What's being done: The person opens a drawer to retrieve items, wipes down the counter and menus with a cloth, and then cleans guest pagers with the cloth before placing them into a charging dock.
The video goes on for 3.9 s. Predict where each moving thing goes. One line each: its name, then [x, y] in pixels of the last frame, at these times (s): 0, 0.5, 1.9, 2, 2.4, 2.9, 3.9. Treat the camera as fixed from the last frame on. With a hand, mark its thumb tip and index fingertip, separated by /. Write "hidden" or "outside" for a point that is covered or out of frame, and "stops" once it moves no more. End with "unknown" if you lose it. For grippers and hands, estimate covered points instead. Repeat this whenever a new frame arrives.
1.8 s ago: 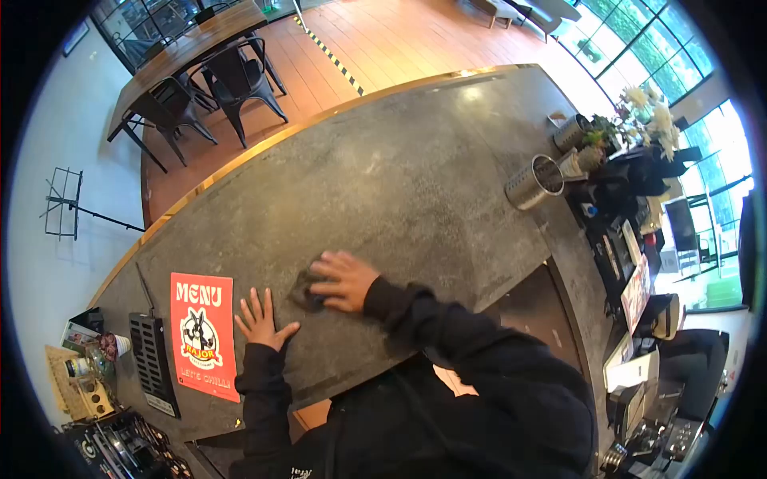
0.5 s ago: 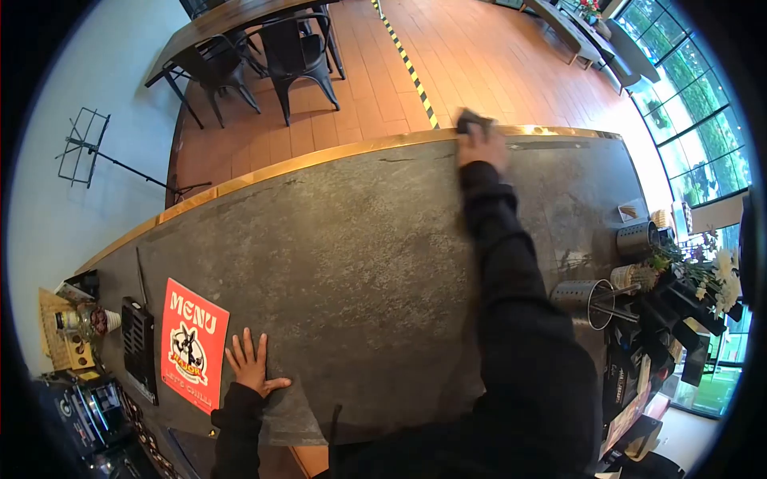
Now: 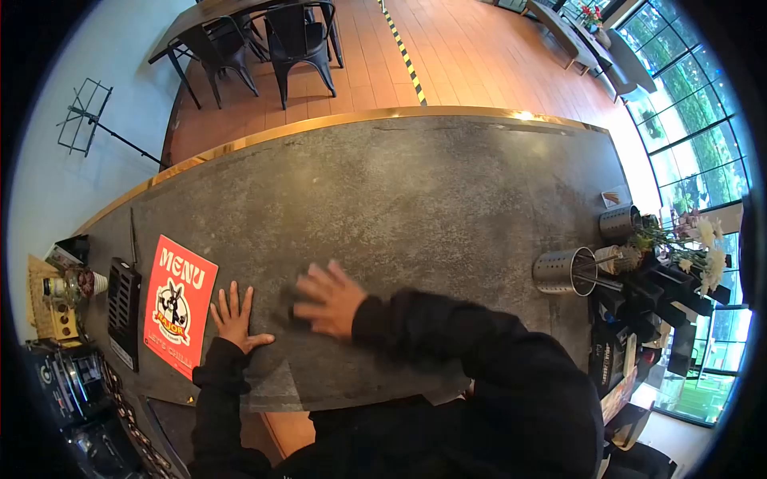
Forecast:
dark cleaning cloth: [300, 309] [434, 133] [405, 193] [356, 223] [274, 370] [293, 354] [292, 142]
red and white menu booklet: [177, 307] [178, 301] [188, 305] [189, 305] [189, 300] [185, 311] [115, 342]
left hand: [276, 342]/[246, 290] [202, 360]/[185, 347] [210, 377]/[196, 360] [206, 375]/[197, 360] [202, 354]/[193, 335] [194, 367]/[184, 346] [136, 419]/[125, 411]
right hand: [317, 327]/[301, 309] [426, 148]/[436, 137] [400, 207]/[409, 193] [353, 240]/[357, 229] [280, 386]/[278, 375] [289, 371]/[294, 354] [292, 156]/[292, 143]

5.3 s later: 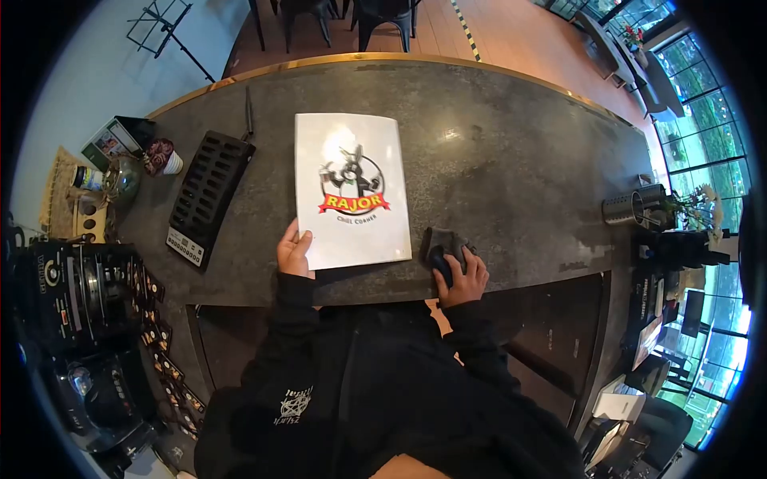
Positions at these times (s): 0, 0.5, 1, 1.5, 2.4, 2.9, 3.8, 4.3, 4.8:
dark cleaning cloth: [446, 251] [443, 238] [345, 258] [336, 254] [315, 151] [357, 140] [433, 232] [451, 224] [446, 223]
red and white menu booklet: [352, 189] [364, 206] [360, 209] [358, 208] [357, 206] [356, 204] [363, 203] [353, 189] [334, 196]
left hand: [310, 232]/[304, 215] [308, 254]/[306, 241] [338, 294]/[336, 282] [346, 292]/[340, 278] [350, 278]/[340, 256] [353, 277]/[344, 257] [370, 276]/[356, 251] [403, 246]/[403, 229] [248, 248]/[259, 238]
right hand: [439, 272]/[449, 256] [443, 251]/[452, 236] [357, 275]/[349, 260] [350, 270]/[337, 255] [316, 160]/[317, 144] [358, 153]/[358, 134] [437, 242]/[442, 226] [449, 236]/[456, 222] [447, 236]/[454, 222]

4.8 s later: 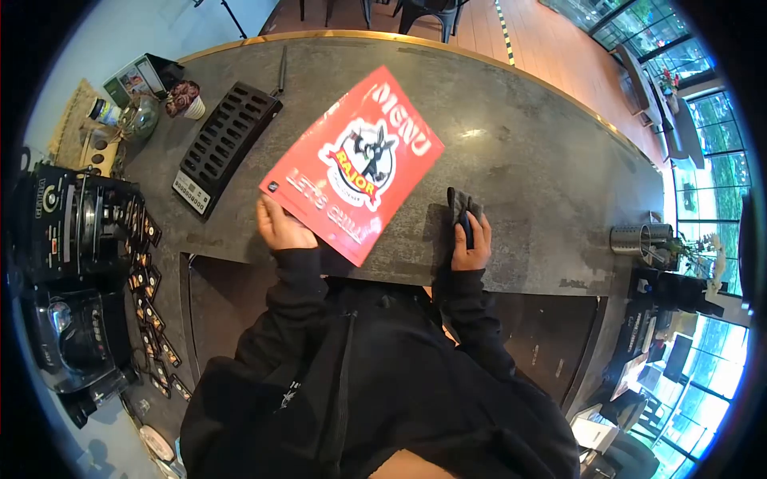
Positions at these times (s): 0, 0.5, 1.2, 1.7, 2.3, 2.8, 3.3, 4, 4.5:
dark cleaning cloth: [463, 213] [361, 221] [268, 208] [284, 153] [374, 135] [399, 232] [457, 229] stops
red and white menu booklet: [357, 163] [374, 182] [375, 171] [369, 167] [374, 175] [378, 176] [376, 174] [339, 177] [347, 181]
left hand: [259, 200]/[273, 191] [313, 233]/[309, 219] [326, 239]/[320, 231] [331, 236]/[322, 223] [335, 239]/[324, 225] [335, 237]/[324, 224] [393, 256]/[381, 226] [274, 196]/[279, 188] [299, 206]/[297, 193]
right hand: [460, 227]/[470, 214] [405, 240]/[404, 219] [325, 220]/[312, 205] [321, 165]/[314, 150] [394, 157]/[396, 138] [420, 260]/[418, 242] [445, 234]/[451, 214] [387, 228]/[382, 217] [344, 233]/[375, 231]

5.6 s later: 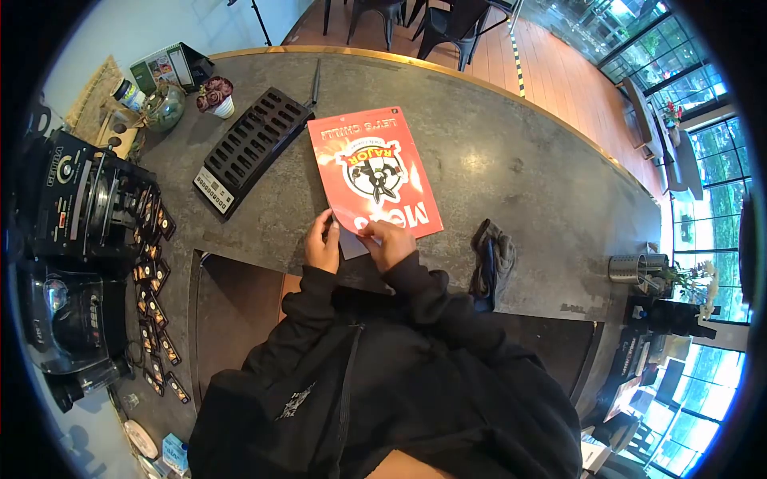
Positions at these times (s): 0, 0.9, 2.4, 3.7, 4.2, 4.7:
red and white menu booklet: [374, 174] [418, 166] [428, 156] [565, 184] [572, 177] [570, 172]
left hand: [333, 223]/[331, 211] [355, 254]/[343, 227] [347, 235]/[344, 223] [508, 200]/[505, 190] [526, 204]/[524, 192] [437, 192]/[433, 190]
right hand: [364, 239]/[366, 233] [518, 191]/[533, 193] [507, 203]/[525, 198] [573, 218]/[575, 218] [579, 218]/[589, 213] [481, 277]/[498, 250]

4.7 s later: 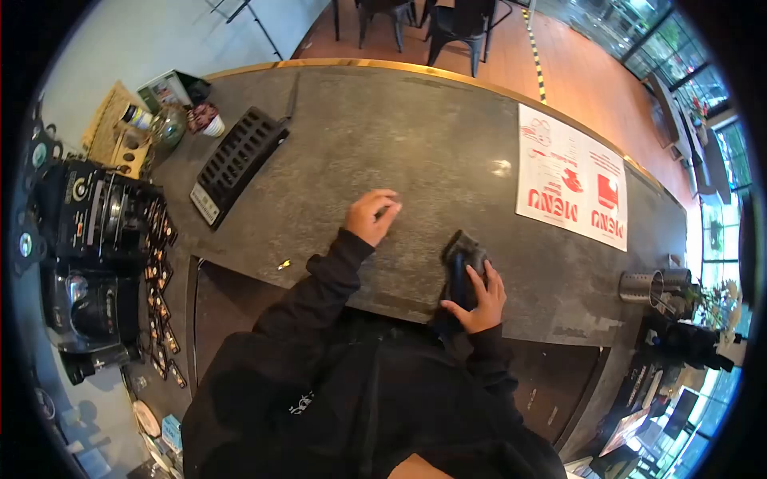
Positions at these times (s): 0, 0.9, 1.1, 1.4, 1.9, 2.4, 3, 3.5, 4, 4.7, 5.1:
dark cleaning cloth: [461, 266] [377, 238] [377, 238] [377, 238] [377, 238] [303, 212] [479, 114] [277, 115] [296, 76] [357, 87] [296, 208]
black slotted pager charging dock: [238, 163] [256, 163] [249, 170] [254, 189] [240, 207] [241, 208] [240, 212] [241, 215] [240, 216] [237, 207] [238, 203]
left hand: [396, 207]/[393, 204] [201, 180]/[202, 173] [200, 195]/[202, 189] [207, 232]/[209, 224] [206, 255]/[196, 237] [219, 271]/[194, 228] [219, 280]/[197, 233] [219, 281]/[198, 235] [218, 280]/[198, 237] [218, 274]/[197, 228] [217, 268]/[198, 225]
right hand: [449, 298]/[469, 270] [233, 219]/[242, 199] [227, 210]/[247, 193] [242, 229]/[264, 210] [276, 231]/[279, 213] [286, 228]/[284, 207] [466, 115]/[479, 109] [286, 114]/[280, 105] [296, 84]/[295, 74] [354, 98]/[353, 88] [292, 228]/[284, 211]

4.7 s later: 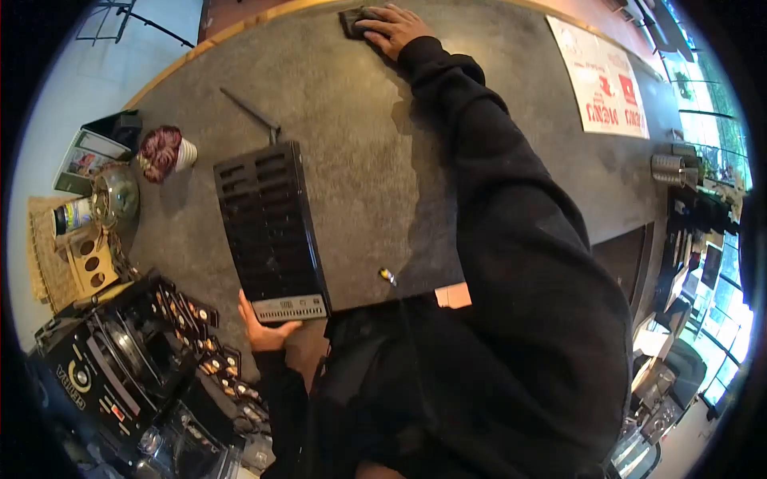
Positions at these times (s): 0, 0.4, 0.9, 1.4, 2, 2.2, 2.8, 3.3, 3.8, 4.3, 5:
dark cleaning cloth: [358, 23] [360, 198] [574, 216] [557, 210] [345, 256] [359, 311] [322, 281] [252, 273] [251, 280] [236, 228] [253, 166]
black slotted pager charging dock: [271, 234] [272, 234] [273, 236] [273, 236] [273, 238] [272, 243] [265, 253] [262, 237] [270, 225] [269, 241] [267, 243]
left hand: [300, 323]/[239, 290] [298, 319]/[240, 289] [296, 315]/[240, 288] [290, 316]/[237, 289] [295, 316]/[237, 289] [296, 315]/[237, 289] [285, 316]/[238, 289] [259, 300]/[242, 286] [265, 298]/[247, 284] [259, 302]/[241, 285] [273, 300]/[240, 285]
right hand: [370, 36]/[363, 24] [381, 227]/[367, 213] [562, 229]/[572, 223] [557, 222]/[567, 211] [360, 285]/[341, 277] [375, 331]/[359, 326] [308, 313]/[303, 294] [260, 301]/[241, 296] [256, 303]/[241, 302] [234, 241]/[212, 226] [253, 191]/[235, 175]

